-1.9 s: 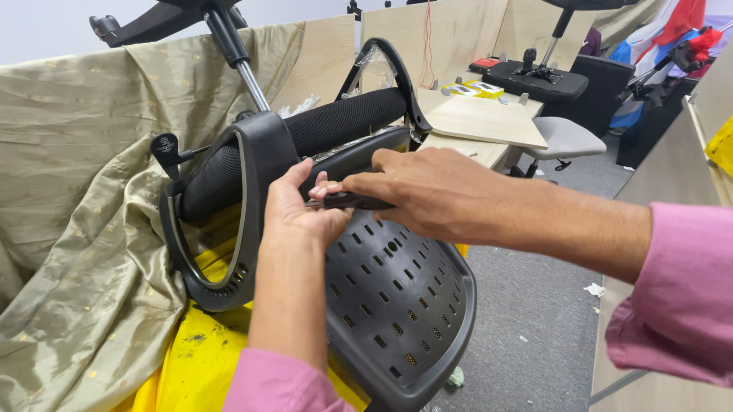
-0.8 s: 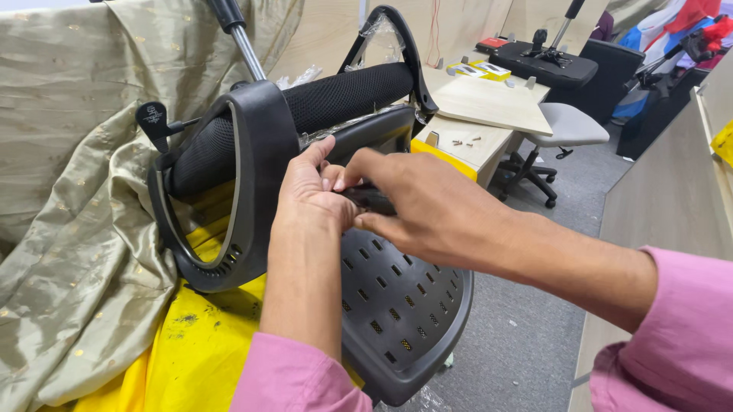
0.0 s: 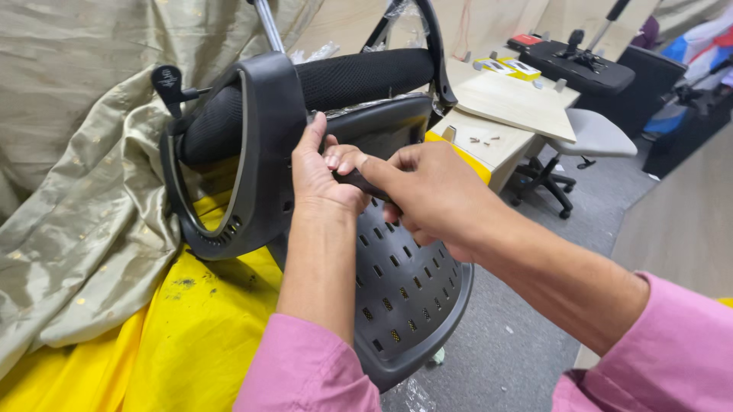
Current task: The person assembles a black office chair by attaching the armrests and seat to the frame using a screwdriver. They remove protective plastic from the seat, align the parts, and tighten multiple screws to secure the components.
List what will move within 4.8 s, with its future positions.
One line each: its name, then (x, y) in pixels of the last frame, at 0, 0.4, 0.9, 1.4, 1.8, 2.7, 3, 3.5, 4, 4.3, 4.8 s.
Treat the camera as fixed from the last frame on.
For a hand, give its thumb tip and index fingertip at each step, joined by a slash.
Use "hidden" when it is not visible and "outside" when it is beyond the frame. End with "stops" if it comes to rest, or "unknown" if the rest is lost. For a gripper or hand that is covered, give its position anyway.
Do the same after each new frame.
black-handled screwdriver: (353, 179) (371, 183) (361, 193) (375, 191) (375, 177) (388, 166) (383, 161) (391, 176) (388, 173) (386, 169) (377, 173)
left hand: (317, 111)/(328, 141) (338, 149)/(356, 163) (333, 162)/(359, 169) (337, 158)/(355, 168) (345, 155)/(364, 165) (342, 155)/(364, 165) (342, 157)/(355, 159) (357, 158)/(366, 162) (348, 156)/(357, 161) (346, 150)/(361, 163) (331, 150)/(348, 153)
right hand: (357, 176)/(380, 182) (388, 209)/(399, 167) (401, 231)/(396, 190) (407, 224)/(398, 174) (415, 196)/(406, 159) (438, 177)/(443, 158) (422, 167)/(441, 166) (437, 193)/(428, 138) (417, 191)/(424, 175) (435, 201)/(414, 168) (426, 193)/(413, 150)

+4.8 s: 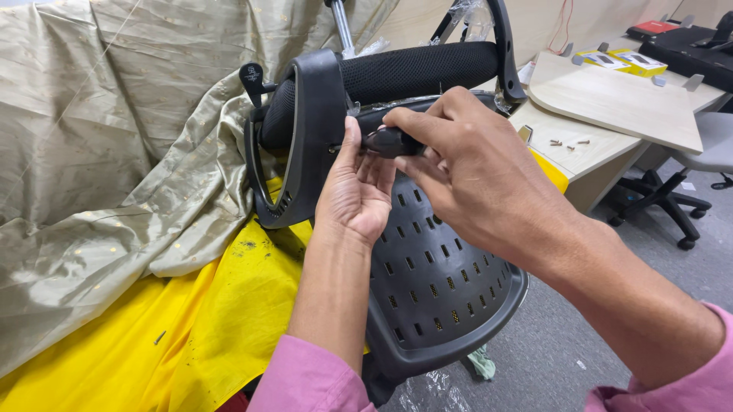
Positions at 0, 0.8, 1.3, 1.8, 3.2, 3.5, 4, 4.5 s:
black-handled screwdriver: (378, 142) (383, 147) (381, 150) (383, 163) (394, 101) (392, 101) (386, 121) (361, 207)
left hand: (351, 125)/(367, 128) (367, 135)/(376, 133) (358, 140)/(371, 134) (366, 160)/(372, 139) (300, 133)/(300, 146) (303, 91)/(300, 122) (305, 105)/(310, 133) (339, 182)/(352, 188)
right hand: (394, 152)/(389, 115) (401, 130)/(412, 124) (404, 159)/(412, 127) (402, 184)/(411, 162) (354, 123)/(363, 129) (347, 127)/(365, 137) (361, 133)/(376, 162) (367, 207)/(366, 227)

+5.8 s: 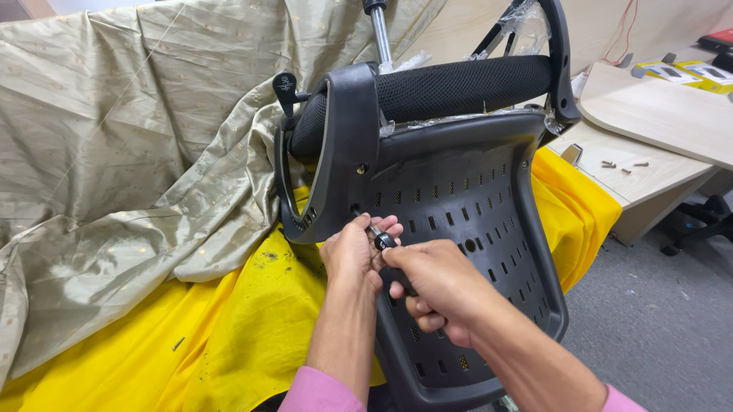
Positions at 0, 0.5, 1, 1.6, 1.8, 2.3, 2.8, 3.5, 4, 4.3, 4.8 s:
black-handled screwdriver: (385, 243) (393, 231) (383, 226) (388, 225) (391, 231) (389, 226) (387, 224) (385, 219) (386, 211) (377, 216) (375, 222)
left hand: (364, 214)/(375, 218) (365, 206)/(377, 214) (357, 197)/(377, 199) (359, 205)/(370, 207) (360, 203)/(370, 205) (360, 206)/(370, 206) (356, 203)/(369, 206) (354, 198)/(366, 201) (362, 190)/(378, 194) (362, 194)/(376, 198) (365, 197)/(384, 206)
right hand: (391, 253)/(392, 273) (401, 220)/(402, 239) (363, 224)/(377, 238) (385, 226)/(395, 228) (397, 214)/(386, 233) (383, 211)/(391, 238) (376, 232)/(390, 237) (386, 213)/(385, 226) (374, 199)/(379, 227) (373, 240)/(400, 235) (372, 248)/(393, 239)

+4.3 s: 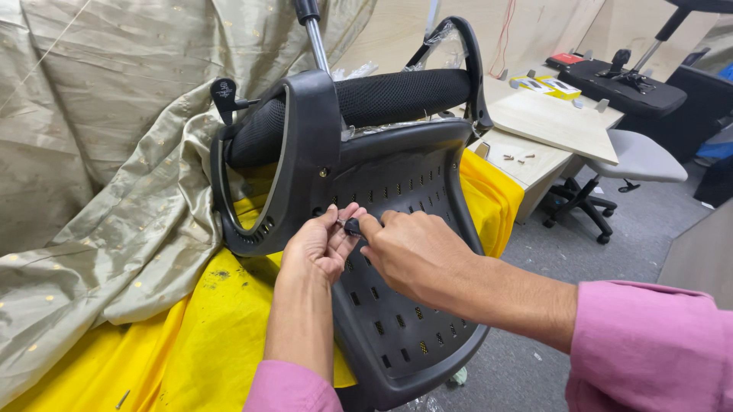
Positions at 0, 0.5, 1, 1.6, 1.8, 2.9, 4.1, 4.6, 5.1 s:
black-handled screwdriver: (353, 227) (353, 233) (356, 236) (364, 238) (370, 228) (368, 242) (364, 250) (355, 231) (350, 227)
left hand: (330, 206)/(344, 210) (336, 209)/(354, 217) (340, 208)/(352, 219) (338, 218)/(348, 221) (340, 208)/(354, 209) (342, 203)/(351, 208) (343, 204)/(335, 215) (350, 198)/(342, 214) (348, 185)/(340, 196)
right hand: (361, 250)/(385, 243) (361, 259)/(378, 248) (363, 252)/(376, 251) (370, 260)/(391, 235) (377, 225)/(388, 239) (373, 231)/(378, 268) (374, 281)/(385, 250) (368, 255)/(373, 239) (355, 243)/(366, 230)

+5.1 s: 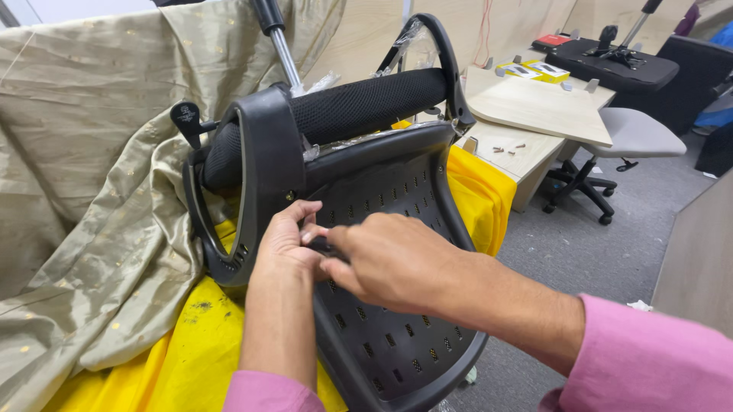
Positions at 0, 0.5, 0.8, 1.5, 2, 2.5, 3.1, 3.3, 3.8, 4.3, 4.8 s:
black-handled screwdriver: (323, 244) (348, 260) (333, 260) (353, 260) (346, 251) (355, 260) (351, 267) (361, 252) (351, 247) (354, 258) (346, 253)
left hand: (319, 199)/(312, 211) (316, 208)/(304, 235) (332, 221)/(326, 234) (328, 220)/(348, 244) (320, 230)/(332, 234) (346, 207)/(337, 229) (341, 207)/(334, 227) (335, 227)/(347, 230) (312, 218)/(325, 216) (301, 239)/(314, 239) (309, 228)/(315, 229)
right hand: (327, 264)/(338, 248) (356, 232)/(362, 270) (351, 290)/(354, 250) (373, 279)/(375, 250) (359, 257)/(381, 257) (360, 267)/(370, 262) (357, 266)/(375, 268) (389, 275)/(378, 248) (368, 259)/(373, 253) (371, 239)/(371, 279) (346, 284)/(362, 255)

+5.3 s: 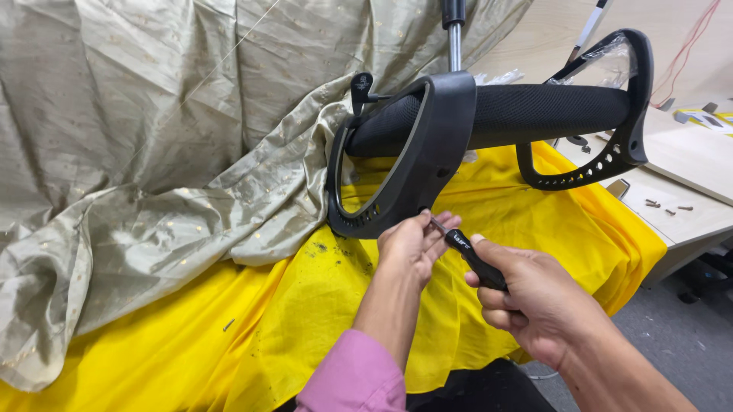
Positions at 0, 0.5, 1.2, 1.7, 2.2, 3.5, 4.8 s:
black-handled screwdriver: (462, 244) (486, 261) (527, 256) (498, 196) (491, 167) (524, 155) (512, 168)
left hand: (423, 212)/(430, 215) (416, 224)/(425, 246) (397, 215)/(408, 218) (427, 213)/(431, 209) (420, 210)/(422, 205) (450, 199)/(446, 194) (439, 198)/(438, 206)
right hand: (480, 236)/(471, 258) (501, 262)/(486, 287) (553, 273)/(531, 287) (478, 188)/(465, 186) (462, 169)/(455, 162) (494, 160)/(487, 152) (481, 169)/(492, 176)

